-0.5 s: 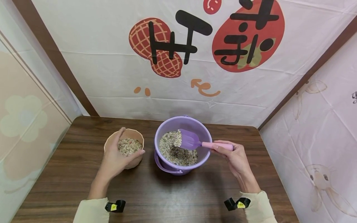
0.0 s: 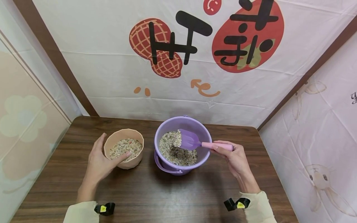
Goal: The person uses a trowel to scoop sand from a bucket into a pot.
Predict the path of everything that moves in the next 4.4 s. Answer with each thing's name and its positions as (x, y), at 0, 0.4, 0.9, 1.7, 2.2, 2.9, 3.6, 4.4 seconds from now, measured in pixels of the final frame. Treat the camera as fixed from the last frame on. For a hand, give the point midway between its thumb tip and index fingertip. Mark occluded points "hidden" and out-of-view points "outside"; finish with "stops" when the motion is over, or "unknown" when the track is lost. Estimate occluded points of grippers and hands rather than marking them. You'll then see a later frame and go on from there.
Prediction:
purple trowel with pink handle: (198, 143) (198, 143) (195, 138) (156, 135) (147, 136) (145, 134) (168, 132) (196, 138)
right hand: (205, 144) (205, 144) (203, 140) (162, 133) (149, 134) (146, 135) (175, 132) (203, 140)

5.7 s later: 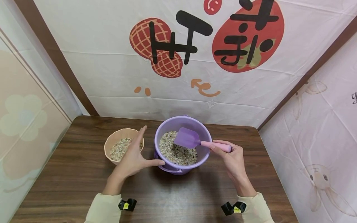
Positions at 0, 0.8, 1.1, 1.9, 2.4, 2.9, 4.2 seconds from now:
purple trowel with pink handle: (197, 142) (197, 142) (194, 141) (188, 144) (189, 146) stops
left hand: (148, 143) (158, 145) (158, 145) unknown
right hand: (204, 143) (204, 143) (198, 142) (190, 143) (194, 145) (195, 146) (218, 135)

